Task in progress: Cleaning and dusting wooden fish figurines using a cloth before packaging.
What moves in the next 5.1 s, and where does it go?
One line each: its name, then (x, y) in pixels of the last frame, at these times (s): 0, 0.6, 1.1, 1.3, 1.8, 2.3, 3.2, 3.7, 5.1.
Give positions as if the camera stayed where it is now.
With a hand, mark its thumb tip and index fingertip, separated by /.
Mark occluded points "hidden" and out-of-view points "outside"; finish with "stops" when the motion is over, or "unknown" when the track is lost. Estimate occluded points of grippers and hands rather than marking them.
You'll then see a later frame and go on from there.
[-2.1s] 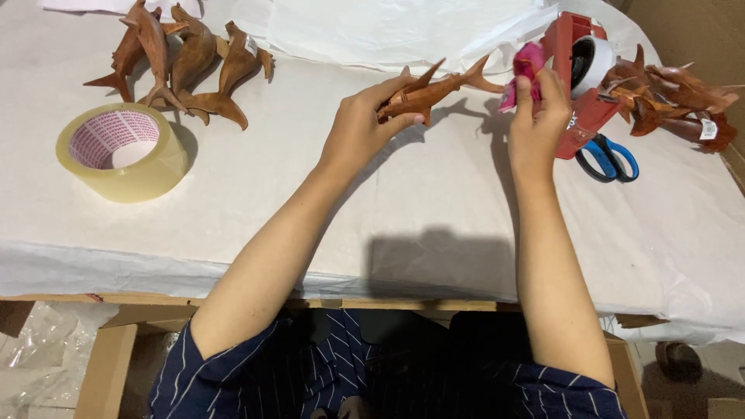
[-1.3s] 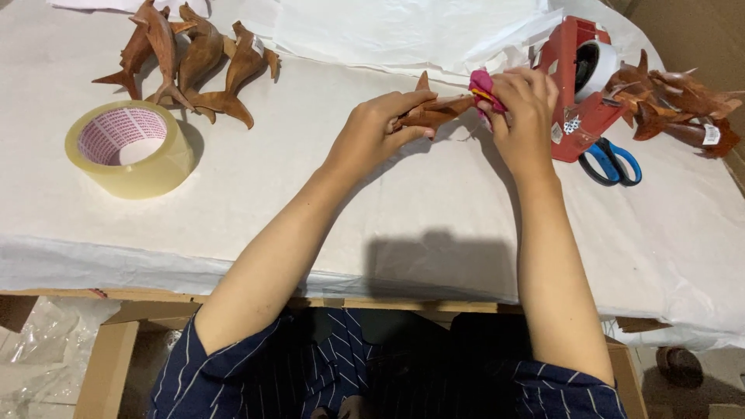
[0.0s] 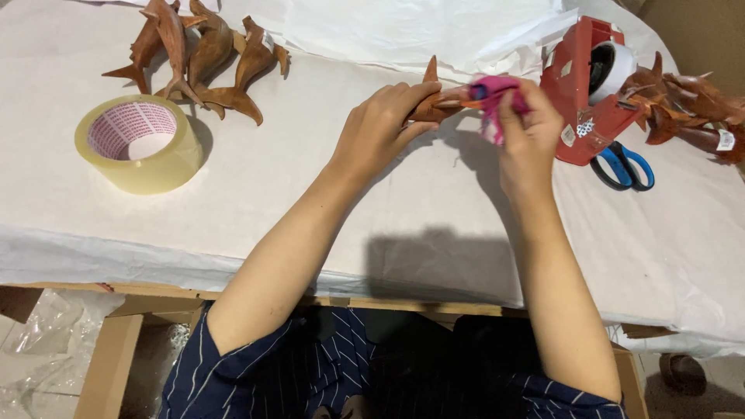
wooden hammerhead shark figurine: (440, 102) (442, 128) (445, 128) (450, 134) (425, 112) (435, 112) (417, 95) (425, 62) (426, 81)
pink multicolored cloth: (496, 102) (462, 99) (470, 101) (517, 81) (446, 101) (468, 107) (427, 111) (426, 109) (452, 93)
left hand: (439, 124)/(437, 87) (451, 150)/(444, 123) (448, 152)/(444, 119) (454, 155)/(456, 117) (437, 125)/(437, 90) (440, 133)/(450, 88) (433, 110)/(425, 84) (416, 97)/(421, 62) (417, 82)/(434, 68)
right hand: (500, 90)/(487, 82) (482, 112)/(469, 97) (475, 107)/(467, 99) (517, 89)/(519, 75) (450, 106)/(441, 89) (469, 96)/(472, 91) (441, 120)/(426, 104) (426, 121)/(433, 90) (467, 111)/(463, 73)

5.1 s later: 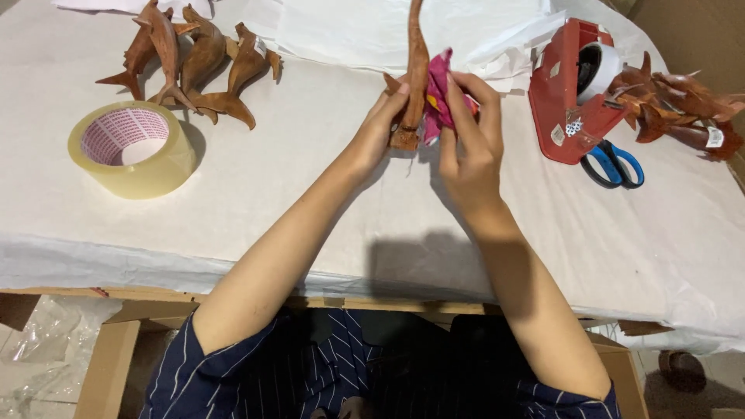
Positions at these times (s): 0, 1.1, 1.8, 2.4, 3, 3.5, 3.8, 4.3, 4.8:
wooden hammerhead shark figurine: (416, 84) (411, 84) (362, 72) (408, 114) (411, 103) (429, 121) (429, 124) (440, 148) (436, 100)
pink multicolored cloth: (440, 95) (437, 97) (387, 117) (422, 101) (409, 116) (522, 80) (481, 88) (517, 86) (576, 76)
left hand: (407, 85)/(424, 71) (399, 80)/(436, 73) (349, 59)/(384, 77) (397, 85)/(397, 130) (403, 92)/(407, 130) (417, 96)/(441, 149) (415, 98)/(430, 148) (440, 116)/(432, 137) (427, 110)/(428, 100)
right hand: (455, 113)/(450, 76) (446, 119)/(438, 88) (416, 132)/(397, 121) (446, 124)/(420, 95) (421, 118)/(409, 124) (532, 95)/(523, 74) (490, 100)/(482, 83) (521, 94)/(513, 73) (579, 85)/(608, 61)

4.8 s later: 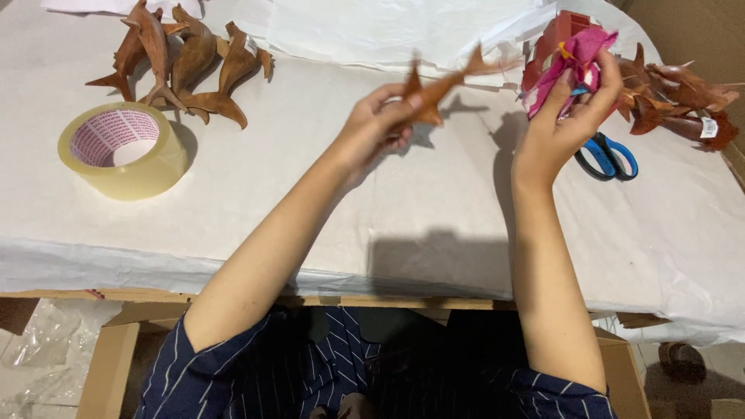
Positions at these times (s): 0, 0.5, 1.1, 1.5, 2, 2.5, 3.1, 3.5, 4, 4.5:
wooden hammerhead shark figurine: (431, 94) (432, 104) (426, 107) (436, 114) (411, 133) (414, 144) (415, 116) (422, 92) (416, 85) (410, 75)
pink multicolored cloth: (570, 68) (494, 78) (445, 81) (486, 78) (413, 106) (424, 123) (471, 78) (413, 115) (436, 92) (412, 108)
left hand: (421, 105)/(423, 95) (413, 90)/(447, 113) (411, 87)/(431, 135) (421, 93)/(439, 143) (413, 102)/(425, 141) (391, 86)/(398, 165) (385, 75)/(413, 152) (391, 82)/(420, 109) (372, 69)/(412, 143) (383, 73)/(426, 100)
right hand: (573, 76)/(602, 51) (505, 94)/(503, 71) (451, 101)/(444, 88) (491, 89)/(484, 78) (423, 111)/(411, 111) (421, 134)/(414, 108) (478, 95)/(480, 69) (410, 119)/(401, 110) (448, 105)/(426, 97) (428, 124)/(405, 107)

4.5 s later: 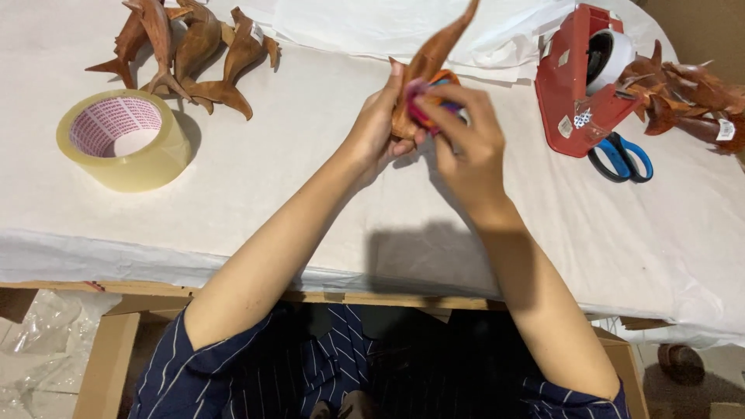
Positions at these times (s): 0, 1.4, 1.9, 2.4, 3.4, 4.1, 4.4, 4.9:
wooden hammerhead shark figurine: (424, 66) (434, 82) (420, 69) (450, 93) (439, 100) (458, 104) (444, 94) (464, 110)
pink multicolored cloth: (425, 100) (462, 115) (495, 74) (451, 91) (462, 93) (521, 67) (532, 84) (517, 93)
left hand: (397, 63)/(438, 92) (447, 110)/(431, 120) (418, 74)/(422, 115) (441, 106)/(423, 139) (441, 113)/(424, 144) (443, 107)/(442, 157) (426, 82)/(437, 143) (446, 110)/(435, 165)
right hand: (441, 118)/(419, 99) (460, 90)/(460, 95) (500, 79)/(502, 64) (474, 105)/(448, 90) (479, 103)/(465, 82) (517, 79)/(517, 69) (544, 87)/(555, 60) (524, 93)/(531, 77)

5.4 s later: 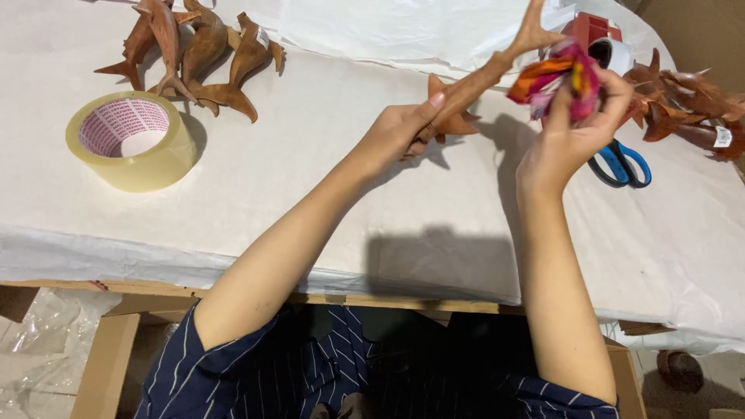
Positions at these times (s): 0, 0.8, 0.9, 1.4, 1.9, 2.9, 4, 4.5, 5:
wooden hammerhead shark figurine: (463, 93) (468, 110) (470, 110) (468, 112) (457, 102) (457, 108) (452, 95) (435, 99) (435, 94)
pink multicolored cloth: (559, 81) (528, 95) (531, 97) (538, 95) (532, 78) (527, 106) (550, 89) (474, 104) (520, 107)
left hand: (442, 95)/(425, 133) (452, 115)/(426, 157) (453, 116)/(423, 155) (454, 130)/(456, 115) (441, 117)/(437, 86) (438, 116)/(435, 106) (437, 115)/(432, 76) (435, 113)/(428, 80) (426, 108)/(422, 72)
right hand: (563, 77)/(591, 74) (511, 82)/(552, 52) (516, 86)/(545, 66) (540, 93)/(546, 66) (554, 79)/(534, 72) (528, 81)/(536, 76) (553, 75)/(564, 67) (468, 108)/(464, 86) (530, 119)/(513, 96)

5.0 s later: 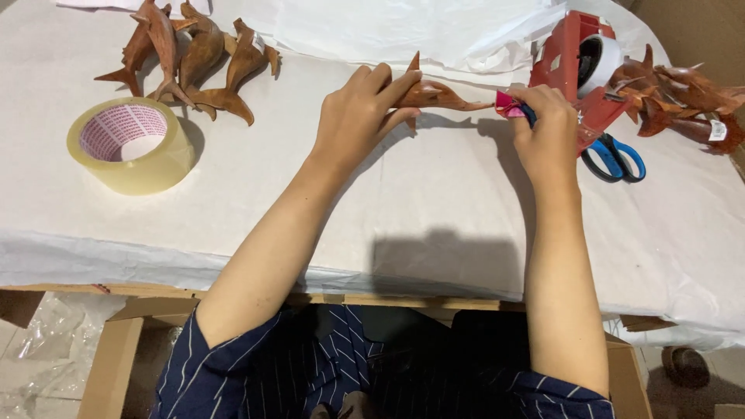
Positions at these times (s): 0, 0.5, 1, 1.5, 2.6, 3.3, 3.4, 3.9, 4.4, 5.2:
wooden hammerhead shark figurine: (428, 94) (423, 73) (370, 58) (393, 61) (435, 101) (438, 84) (452, 109) (473, 127) (468, 131) (436, 102)
pink multicolored cloth: (512, 106) (525, 95) (460, 113) (475, 91) (464, 113) (500, 90) (475, 89) (536, 83) (489, 104) (450, 110)
left hand: (419, 108)/(414, 74) (416, 86)/(352, 15) (392, 67)/(377, 64) (411, 86)/(405, 57) (434, 124)/(428, 93) (428, 113)/(422, 78) (442, 140)/(442, 100) (445, 157)/(455, 121) (451, 158)/(454, 124) (429, 123)/(429, 101)
right hand: (523, 117)/(505, 95) (530, 103)/(521, 83) (447, 118)/(449, 107) (490, 85)/(465, 89) (450, 107)/(456, 85) (505, 84)/(507, 58) (481, 93)/(483, 70) (548, 70)/(529, 66) (507, 85)/(500, 126) (450, 109)/(447, 92)

